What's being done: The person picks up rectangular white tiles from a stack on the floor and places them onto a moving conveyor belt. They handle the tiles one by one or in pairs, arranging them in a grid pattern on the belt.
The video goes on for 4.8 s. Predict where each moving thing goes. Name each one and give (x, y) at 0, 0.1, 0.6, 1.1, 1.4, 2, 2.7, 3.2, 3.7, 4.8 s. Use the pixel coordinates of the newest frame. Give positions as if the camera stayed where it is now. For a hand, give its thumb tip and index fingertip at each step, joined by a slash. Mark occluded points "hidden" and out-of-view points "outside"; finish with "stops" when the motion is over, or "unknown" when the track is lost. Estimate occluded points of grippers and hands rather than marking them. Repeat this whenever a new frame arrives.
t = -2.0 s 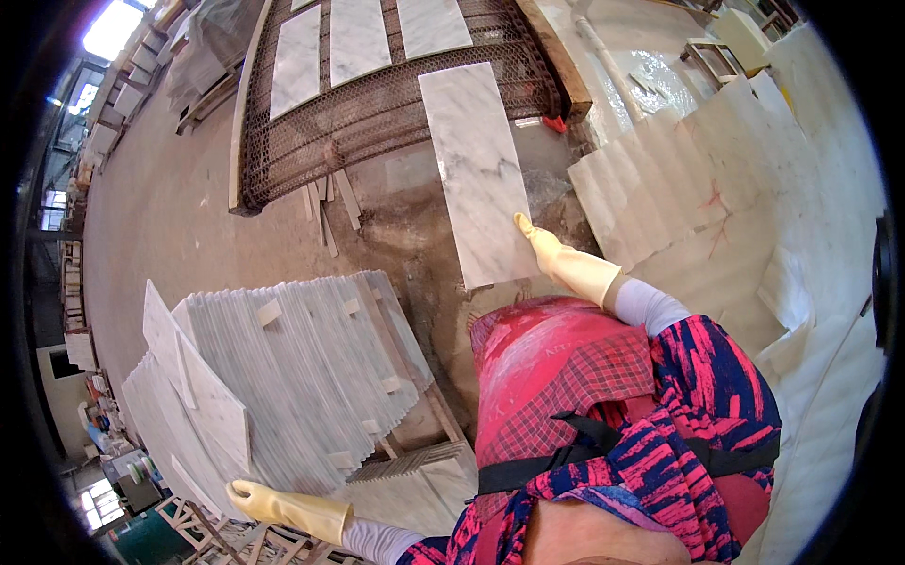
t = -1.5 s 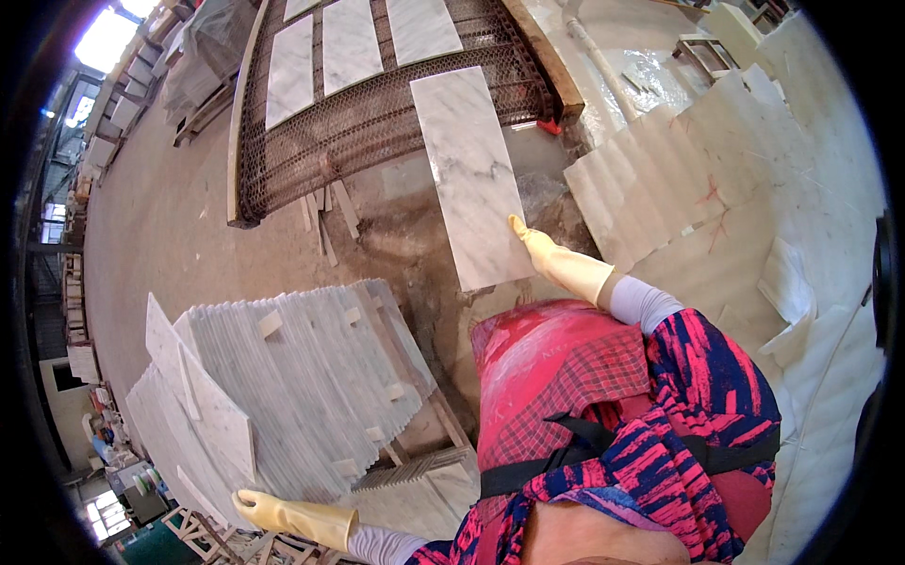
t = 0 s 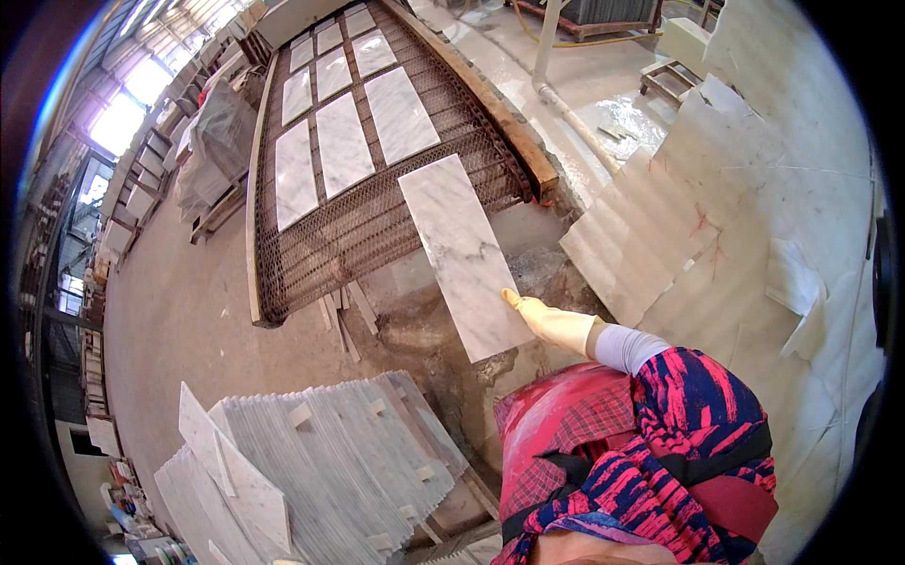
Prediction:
white marble tile with dark vein: (464, 256) (463, 257) (462, 253) (460, 253) (463, 249) (464, 244) (461, 245) (463, 241) (460, 240) (457, 233)
left hand: (270, 535)/(268, 535) (270, 536)/(269, 537) (280, 555)/(278, 554) (283, 561)/(281, 561) outside outside (274, 563)/(270, 563) stops
right hand: (502, 291)/(509, 305) (503, 290)/(509, 304) (502, 287)/(509, 303) (502, 285)/(510, 300) (502, 283)/(510, 298) (502, 279)/(509, 293) (500, 275)/(507, 290) (501, 273)/(507, 287) (498, 272)/(508, 284) (494, 267)/(502, 281)

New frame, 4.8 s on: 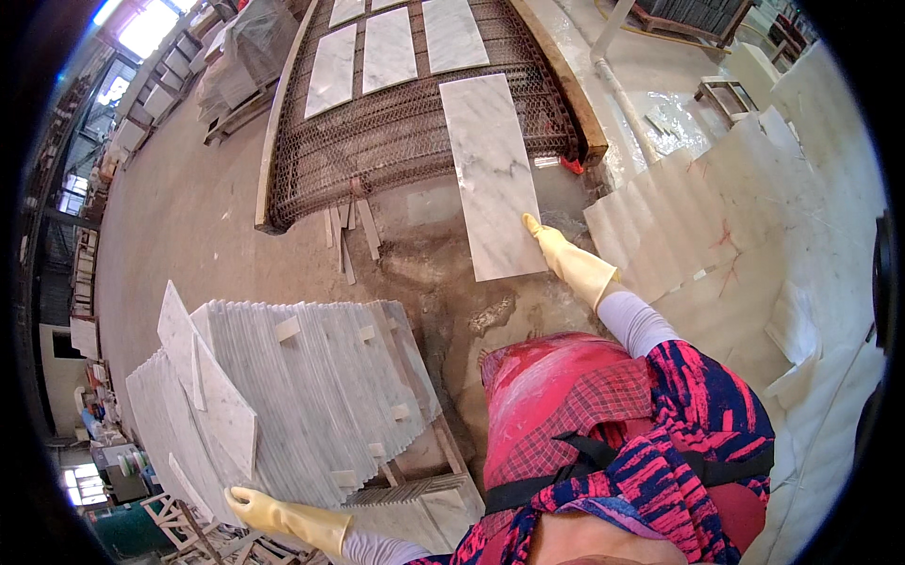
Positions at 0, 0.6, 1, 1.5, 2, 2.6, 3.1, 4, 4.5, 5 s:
right hand: (522, 215)/(523, 232) (522, 211)/(521, 226) (520, 217)/(528, 233) (523, 213)/(534, 233) (525, 210)/(523, 223) stops

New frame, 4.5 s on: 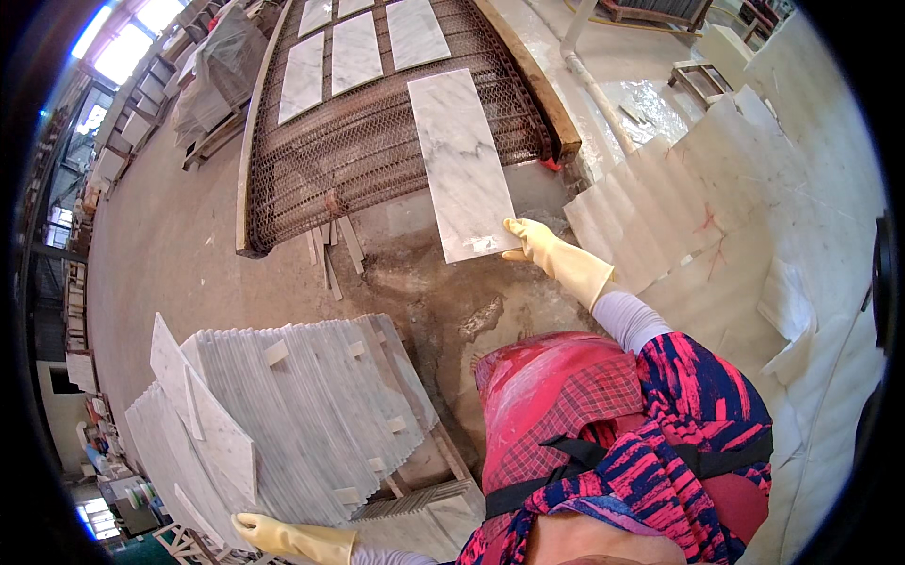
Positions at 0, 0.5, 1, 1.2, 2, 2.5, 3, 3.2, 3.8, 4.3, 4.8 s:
white marble tile with dark vein: (462, 161) (466, 159) (465, 158) (464, 157) (462, 154) (449, 134) stops
left hand: (230, 505)/(229, 505) (234, 507)/(232, 506) (233, 492)/(233, 494) (236, 496)/(234, 498) (251, 515)/(247, 519) (242, 520)/(239, 524) (231, 511)/(226, 512) (223, 528)/(218, 531) (312, 514)/(306, 510) (513, 556)/(524, 554) (494, 559)/(504, 564)
right hand: (506, 219)/(499, 223) (508, 214)/(501, 220) (508, 210)/(504, 216) (509, 210)/(504, 216) (512, 238)/(498, 243) (543, 284)/(547, 289) (537, 304)/(540, 308) (518, 316)/(522, 320) (480, 389)/(486, 383) (464, 510)/(472, 502) (441, 505)/(437, 482)

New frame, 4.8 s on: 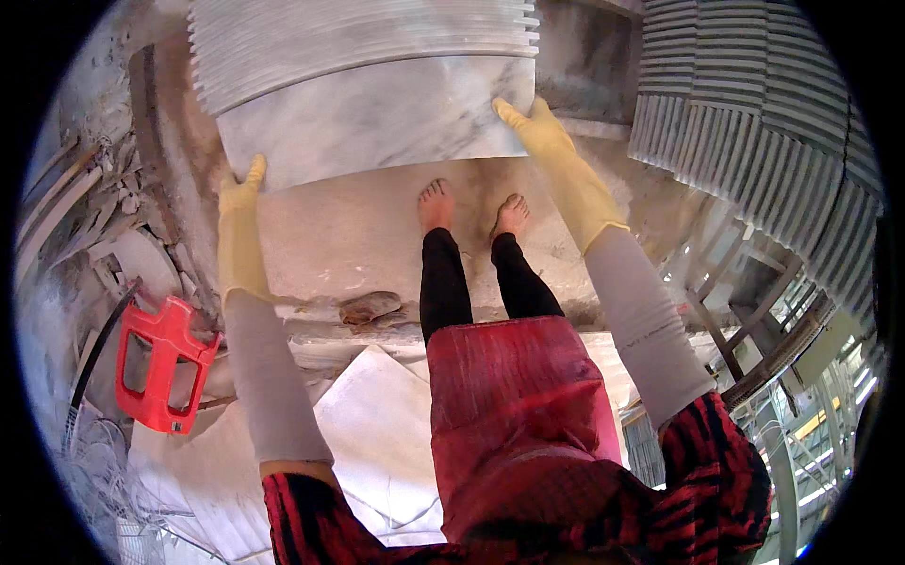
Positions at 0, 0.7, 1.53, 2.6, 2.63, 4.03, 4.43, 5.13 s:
white marble tile with grey streaks: (379, 119) (419, 161) (464, 259) (675, 434) (679, 431) (798, 334) (780, 305) (809, 360)
white marble tile with faint streaks: hidden hidden hidden (703, 396) (709, 392) (809, 296) (794, 273) (819, 315)
left hand: (260, 160)/(231, 169) (316, 231)/(306, 243) (302, 281)/(333, 280) (694, 390)/(676, 356) (702, 384)/(684, 352) (791, 268)/(778, 262) (786, 276)/(775, 264) (819, 317)/(804, 313)
right hand: (499, 104)/(530, 101) (515, 113)/(517, 108) (577, 212)/(575, 203) (693, 431)/(682, 412) (695, 429)/(684, 410) (820, 345)/(812, 335) (819, 365)/(817, 354) (798, 375)/(782, 362)

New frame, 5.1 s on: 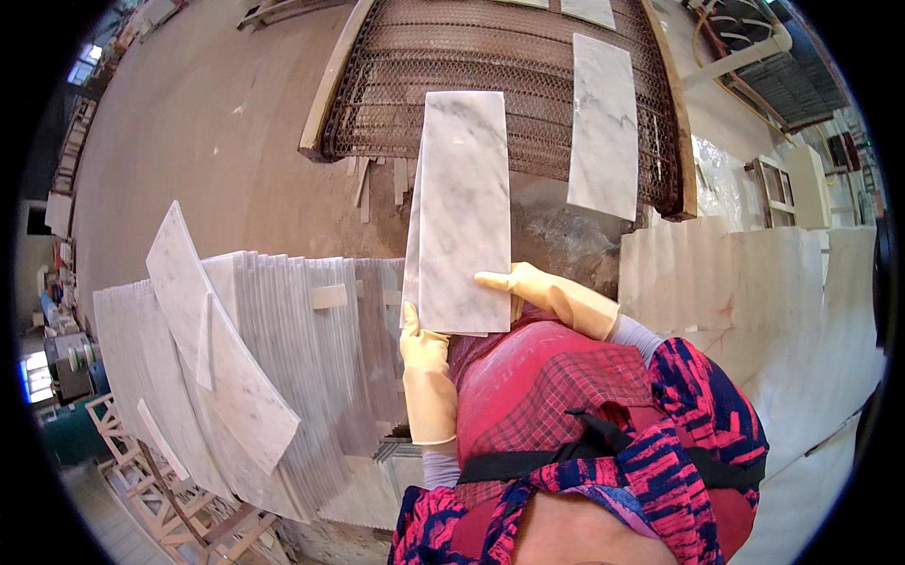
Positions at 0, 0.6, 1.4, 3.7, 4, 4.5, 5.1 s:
white marble tile with grey streaks: (467, 209) (517, 181) (581, 116) (523, 86) stops
white marble tile with faint streaks: (414, 240) (432, 221) (425, 87) (437, 73) stops
left hand: (404, 306)/(424, 292) (389, 295)/(388, 284) (376, 154)/(374, 143) (473, 165)/(490, 178) (436, 165)/(459, 179) (426, 160)/(446, 172) (473, 183)/(480, 180)
right hand: (479, 279)/(486, 293) (554, 225)/(538, 225) (609, 176)/(599, 173) (553, 115)/(547, 119) (583, 100)/(576, 90) (593, 141)/(583, 132) (594, 150)/(587, 139)

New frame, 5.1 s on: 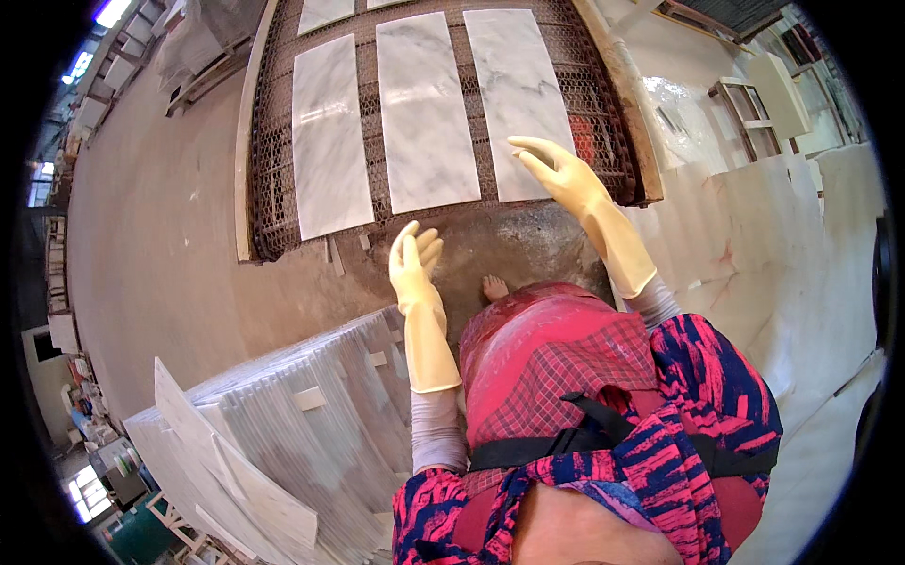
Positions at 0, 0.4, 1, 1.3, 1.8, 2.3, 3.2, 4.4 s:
left hand: (407, 235)/(415, 225) (443, 277)/(451, 269) (437, 389)/(440, 382) (463, 390)/(477, 379) (503, 420)/(524, 412) (558, 449)/(563, 432) (551, 465)/(552, 455) (459, 523)/(463, 530)
right hand: (524, 157)/(516, 143) (519, 170)/(512, 154) (450, 296)/(434, 288) (471, 290)/(459, 284) (469, 352)/(456, 350) (452, 406)/(441, 401) (427, 479)/(424, 474) (420, 471)/(417, 454)

